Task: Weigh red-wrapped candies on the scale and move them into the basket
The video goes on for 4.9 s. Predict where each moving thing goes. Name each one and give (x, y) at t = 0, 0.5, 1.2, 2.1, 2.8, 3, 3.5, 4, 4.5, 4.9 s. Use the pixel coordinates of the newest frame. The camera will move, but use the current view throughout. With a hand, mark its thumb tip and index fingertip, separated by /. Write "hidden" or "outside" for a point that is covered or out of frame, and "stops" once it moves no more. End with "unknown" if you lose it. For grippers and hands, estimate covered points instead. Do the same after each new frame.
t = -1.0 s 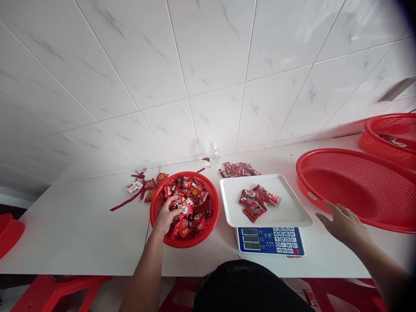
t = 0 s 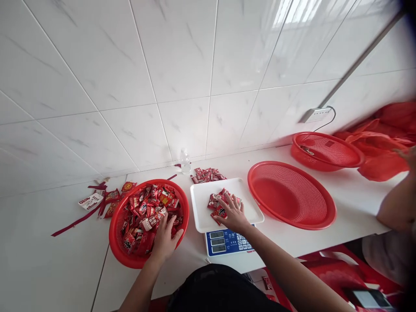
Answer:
handful of red-wrapped candies: (228, 205) (228, 203) (271, 190) (283, 198) stops
handful of red-wrapped candies: (214, 203) (214, 203) (214, 203) (209, 200) (222, 205) (234, 204) (273, 203) stops
dark red candy packet: hidden hidden hidden hidden hidden hidden hidden hidden (200, 246) (219, 223)
red-wrapped candy: hidden hidden hidden hidden hidden hidden hidden (158, 221) (194, 234) (199, 224)
left hand: (179, 229)/(176, 216) (186, 237)/(180, 224) (185, 237)/(181, 225) (187, 231)/(182, 221) (186, 227)/(180, 217) (176, 227)/(177, 220) (179, 226)/(176, 220) (165, 219)/(163, 214) (200, 234)/(201, 234) (202, 223)/(203, 218)
right hand: (214, 216)/(218, 198) (226, 204)/(222, 197) (267, 186)/(271, 182) (207, 207)/(207, 196) (219, 199)/(220, 202) unknown

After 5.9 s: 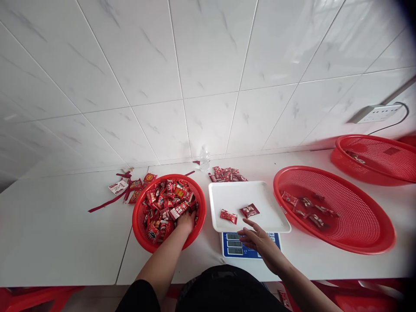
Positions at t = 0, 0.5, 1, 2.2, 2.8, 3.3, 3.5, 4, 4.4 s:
small orange-red candy: hidden (186, 210) (203, 215) (250, 201) (247, 205) stops
red candy with round white logo: hidden hidden hidden (217, 222) (220, 206) (222, 195) (222, 195) (222, 195) (225, 198)
left hand: (196, 223)/(196, 212) (190, 215)/(190, 210) (198, 211)/(194, 207) (224, 231)/(224, 218) (209, 218)/(208, 214) (182, 222)/(184, 213) (179, 222)/(178, 212) stops
right hand: (243, 225)/(241, 219) (245, 226)/(241, 222) (222, 234)/(217, 223) (242, 214)/(241, 206) (246, 213)/(240, 210) (240, 221)/(236, 214) (243, 215)/(244, 205) (226, 206)/(229, 192) (226, 213)/(224, 201)

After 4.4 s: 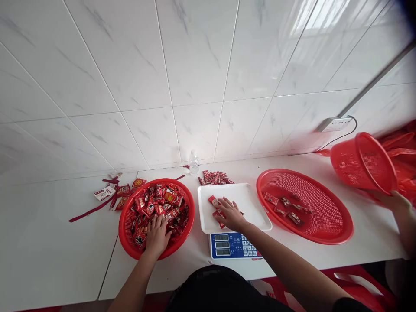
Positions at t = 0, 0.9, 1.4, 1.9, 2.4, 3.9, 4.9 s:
long red and white candy packet: hidden (168, 217) (177, 220) (208, 227) (215, 232) hidden hidden
left hand: (168, 230)/(168, 219) (159, 223)/(163, 218) (178, 221)/(179, 222) (208, 231)/(203, 223) (202, 225)/(210, 235) (173, 223)/(174, 215) (163, 228)/(165, 222)
right hand: (214, 215)/(212, 204) (231, 228)/(227, 217) (228, 229)/(224, 221) (211, 240)/(207, 238) (214, 242)/(215, 244) (214, 240)/(210, 229) (234, 224)/(231, 215)

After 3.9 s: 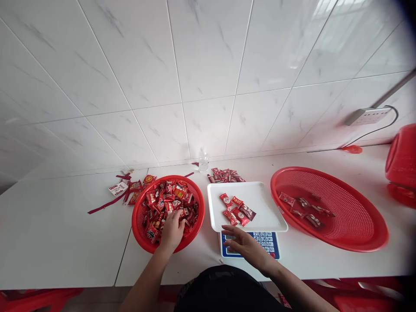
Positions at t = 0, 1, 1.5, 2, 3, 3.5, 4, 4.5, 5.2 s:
red candy packet with white lettering: hidden hidden hidden hidden (246, 227) (241, 206) (238, 207) stops
left hand: (183, 219)/(184, 211) (173, 223)/(175, 217) (166, 232)/(170, 224) unknown
right hand: (225, 238)/(220, 227) (246, 223)/(242, 213) (244, 225)/(240, 217) (241, 229)/(237, 221) (248, 229)/(251, 240) (256, 216)/(250, 216) (245, 203)/(241, 200) (240, 210)/(237, 202) (245, 220)/(242, 214)

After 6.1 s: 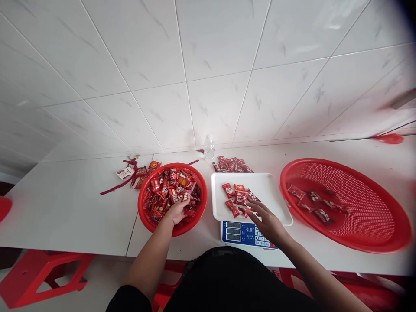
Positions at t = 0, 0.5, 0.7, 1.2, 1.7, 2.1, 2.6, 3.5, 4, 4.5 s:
left hand: (190, 199)/(192, 197) (171, 187)/(174, 186) (173, 188)/(173, 187) (195, 201)/(199, 196) (182, 190)/(182, 186) (179, 190)/(178, 185) unknown
right hand: (247, 211)/(244, 205) (248, 212)/(244, 205) (250, 212)/(245, 205) (253, 214)/(248, 208) (247, 212)/(242, 207) (246, 214)/(240, 207) (245, 216)/(239, 208) (245, 221)/(240, 213) (246, 223)/(241, 215) (240, 221)/(234, 215)

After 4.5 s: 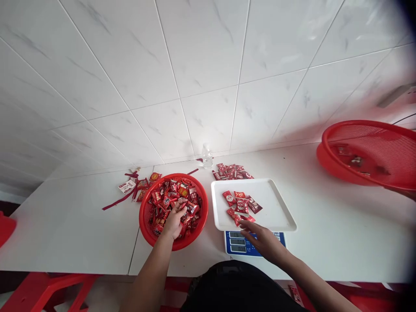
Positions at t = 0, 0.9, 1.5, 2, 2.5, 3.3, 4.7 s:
red candy packet: (181, 208) (220, 235) (179, 208) (179, 226) (179, 226) (179, 226) hidden
handful of red-wrapped candies: hidden (248, 211) (248, 211) (243, 208) (314, 203) (338, 224) (338, 224)
small bunch of red-wrapped candies: hidden hidden hidden (232, 202) (232, 202) (227, 197) (321, 194)
left hand: (187, 207)/(187, 201) (221, 222)/(226, 223) (192, 209)/(180, 201) (208, 222)/(203, 209) (208, 223)/(202, 210) (208, 225)/(202, 212) (184, 218)/(188, 224)
right hand: (241, 230)/(236, 224) (231, 233)/(232, 243) (243, 220)/(244, 205) (247, 211)/(237, 202) (309, 197)/(312, 193) (222, 207)/(222, 195) (318, 200)/(333, 193)

